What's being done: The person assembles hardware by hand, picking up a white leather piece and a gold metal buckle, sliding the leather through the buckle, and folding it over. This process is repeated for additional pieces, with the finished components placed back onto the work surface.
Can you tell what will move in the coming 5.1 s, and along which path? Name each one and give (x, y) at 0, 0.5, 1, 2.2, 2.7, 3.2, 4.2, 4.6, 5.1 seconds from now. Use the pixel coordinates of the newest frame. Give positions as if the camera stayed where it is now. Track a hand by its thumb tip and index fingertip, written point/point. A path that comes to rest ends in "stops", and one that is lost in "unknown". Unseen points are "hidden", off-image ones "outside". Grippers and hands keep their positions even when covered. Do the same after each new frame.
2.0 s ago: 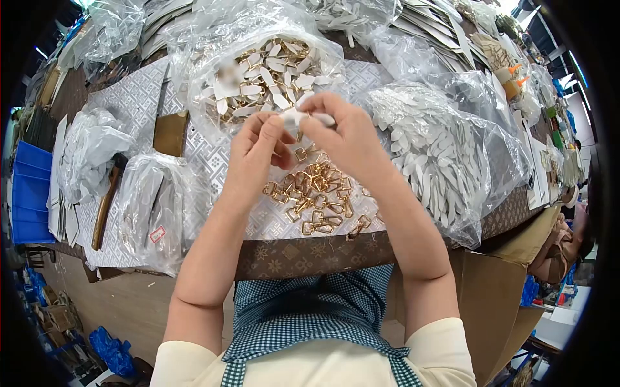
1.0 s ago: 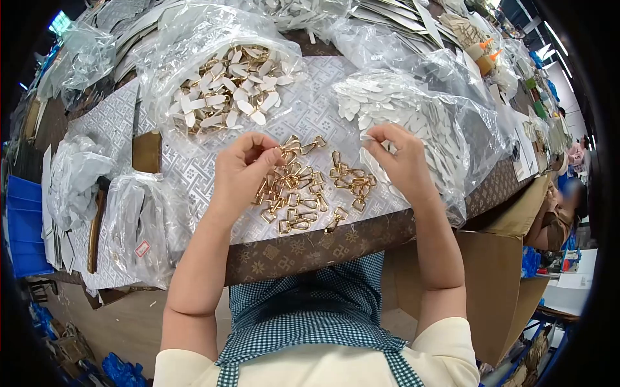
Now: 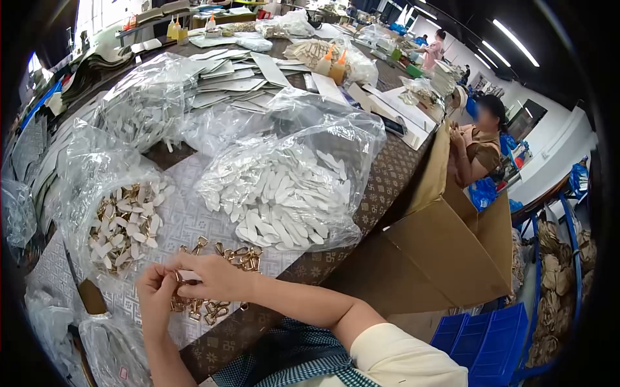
gold metal buckle: hidden hidden hidden (177, 258) (173, 263) (179, 273) hidden hidden hidden
white leather piece: hidden hidden hidden (215, 218) (177, 258) (188, 270) hidden hidden hidden
gold metal buckle: hidden hidden hidden hidden hidden hidden hidden (185, 273) (174, 259)
white leather piece: hidden hidden hidden hidden hidden hidden hidden (273, 236) (188, 255)
left hand: (170, 272)/(171, 276) (171, 272)/(171, 277) (164, 265)/(157, 255) (169, 265)/(165, 255) (168, 265)/(171, 258) (172, 271)/(174, 275) (184, 274)/(175, 268) (182, 273)/(177, 273) (167, 265)/(167, 261)
right hand: (182, 284)/(174, 266) (182, 274)/(180, 264) (140, 225)/(134, 192) (216, 229)/(215, 227) (184, 263)/(170, 247) (181, 282)/(175, 264) (190, 212)/(186, 192) (270, 244)/(271, 235) (199, 255)/(195, 251)

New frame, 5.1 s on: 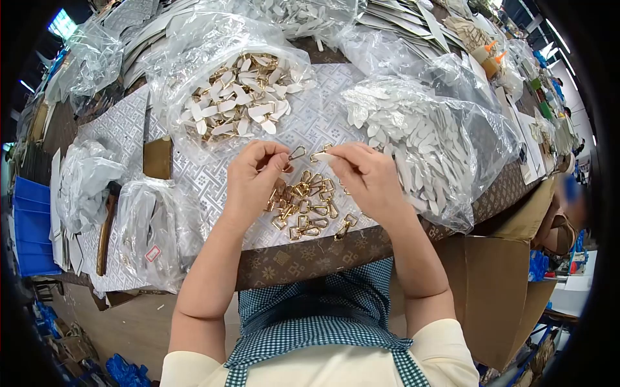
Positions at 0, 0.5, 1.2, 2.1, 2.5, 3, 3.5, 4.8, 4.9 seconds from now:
gold metal buckle: (294, 154) (287, 156) (299, 162) (299, 172) (300, 172) (299, 160) hidden hidden hidden
white leather piece: (323, 157) (302, 162) (315, 165) (311, 178) (315, 177) (297, 161) hidden hidden hidden
gold metal buckle: hidden hidden hidden hidden hidden hidden (301, 178) (291, 158) (296, 159)
white leather piece: hidden (387, 183) (387, 183) (387, 183) (387, 183) (387, 183) (387, 183) (311, 162) (316, 162)
left hand: (283, 156)/(284, 152) (281, 153)/(284, 148) (291, 155)/(291, 158) (291, 160)/(291, 169) (291, 160)/(293, 170) (275, 147)/(280, 157) (300, 187)/(295, 171) (285, 158)/(291, 153) (287, 159)/(294, 154)
right hand: (336, 162)/(332, 156) (305, 170)/(299, 155) (303, 169)/(304, 146) (292, 182)/(296, 156) (296, 180)/(304, 164) (295, 165)/(295, 152) (337, 120)/(337, 109) (306, 164)/(304, 149) (306, 164)/(310, 150)

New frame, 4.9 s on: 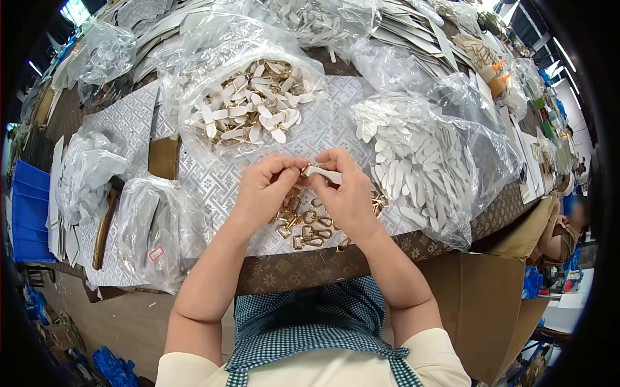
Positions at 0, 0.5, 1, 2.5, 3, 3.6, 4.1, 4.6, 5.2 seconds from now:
gold metal buckle: hidden hidden hidden (310, 172) (309, 178) (311, 185) hidden hidden hidden
white leather piece: hidden hidden hidden (346, 172) (318, 180) (322, 189) hidden hidden hidden
white leather piece: hidden hidden hidden hidden hidden hidden hidden (390, 178) (338, 171)
left hand: (297, 169)/(303, 165) (300, 178)/(299, 185) (292, 171)/(294, 176) (298, 173)/(301, 165) (307, 177)/(307, 171) (304, 179)/(300, 187) (270, 146)/(273, 146) (331, 170)/(325, 160) (320, 173)/(319, 163)
right hand: (315, 176)/(320, 162) (306, 193)/(308, 169) (317, 181)/(312, 169) (361, 173)/(360, 172) (323, 179)/(323, 173) (304, 195)/(313, 181) (314, 106)/(317, 86) (401, 182)/(396, 173) (347, 173)/(333, 167)

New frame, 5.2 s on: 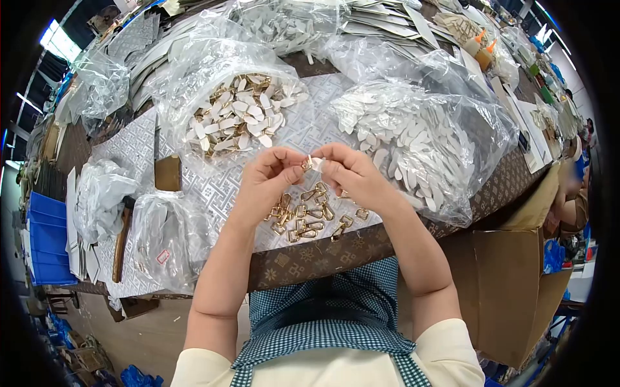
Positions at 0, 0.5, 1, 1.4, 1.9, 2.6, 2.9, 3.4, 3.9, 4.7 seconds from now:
gold metal buckle: (306, 164) (309, 177) (295, 161) hidden hidden hidden hidden hidden hidden hidden
white leather piece: (317, 164) (321, 180) (301, 163) hidden hidden hidden hidden hidden hidden hidden
gold metal buckle: hidden hidden hidden hidden (318, 190) (313, 179) (316, 188) (308, 180) hidden hidden
white leather piece: hidden hidden hidden hidden (381, 168) (319, 177) (329, 190) (317, 182) hidden hidden
left hand: (299, 167)/(298, 159) (304, 169)/(301, 173) (278, 153)/(281, 162) (296, 170)/(291, 164) (312, 192)/(307, 187) (310, 178)/(310, 175) (310, 183)/(307, 189) (294, 172)/(294, 178) (315, 193)/(313, 183) (308, 178)/(305, 176)
right hand: (325, 164)/(313, 160) (302, 189)/(308, 170) (293, 166)/(297, 155) (312, 115)/(310, 94) (383, 169)/(383, 165) (325, 180)/(316, 169) (311, 197)/(316, 178) (309, 183)/(311, 172) (343, 127)/(339, 114) (361, 149)/(351, 155)

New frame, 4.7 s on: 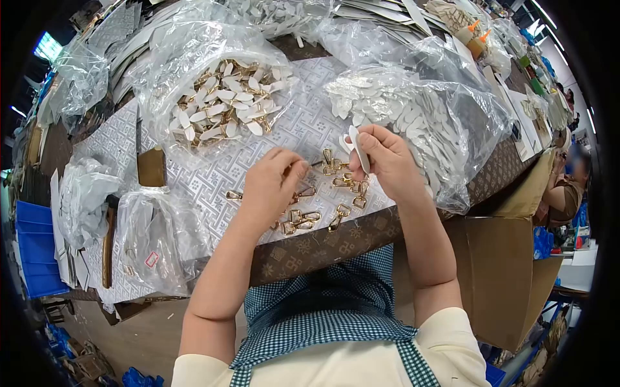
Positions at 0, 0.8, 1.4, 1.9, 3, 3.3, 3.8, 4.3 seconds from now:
white leather piece: (359, 148) (326, 168) (326, 169) (319, 173) hidden hidden hidden hidden
gold metal buckle: hidden hidden hidden hidden (304, 191) (298, 156) (289, 155) (297, 164)
white leather piece: hidden hidden hidden hidden (349, 144) (336, 138) (306, 162) (306, 165)
left hand: (303, 166)/(299, 165) (299, 158)/(307, 161) (302, 168)/(302, 172) (298, 168)/(297, 176) (297, 198)/(288, 189) (289, 164)/(286, 162) (282, 151)/(287, 143) (290, 159)/(293, 157)
right hand: (361, 135)/(349, 141) (317, 168)/(324, 159) (317, 171)/(319, 155) (310, 177)/(312, 164) (354, 148)/(363, 145) (341, 146)/(346, 142) (311, 161)/(315, 152) (312, 166)/(314, 158)

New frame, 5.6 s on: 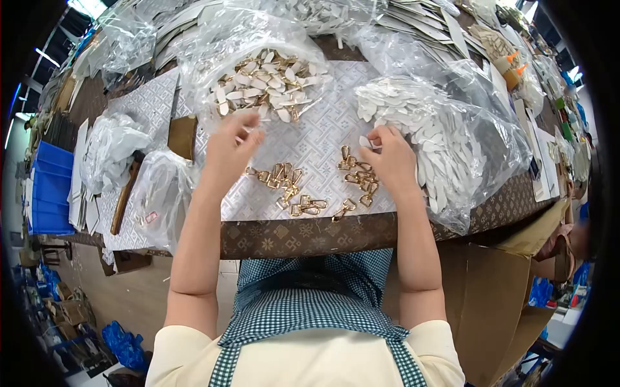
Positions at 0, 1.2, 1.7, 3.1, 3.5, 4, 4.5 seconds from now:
gold metal buckle: hidden (313, 165) (310, 178) hidden hidden hidden hidden
white leather piece: (369, 142) (329, 167) (326, 183) hidden hidden hidden hidden
gold metal buckle: hidden hidden hidden hidden (267, 172) (266, 174) (292, 163)
white leather piece: hidden hidden hidden hidden (375, 141) (375, 141) (306, 165)
left hand: (259, 131)/(251, 117) (307, 168)/(309, 159) (305, 173)/(303, 179) (282, 148)/(280, 139) (272, 175)/(270, 164) (260, 179)/(253, 172) (285, 159)/(293, 154)
right hand: (364, 149)/(374, 140) (324, 169)/(327, 166) (306, 187)/(311, 167) (389, 136)/(389, 119) (383, 145)/(376, 134) (368, 143)/(373, 140) (311, 170)/(309, 158)

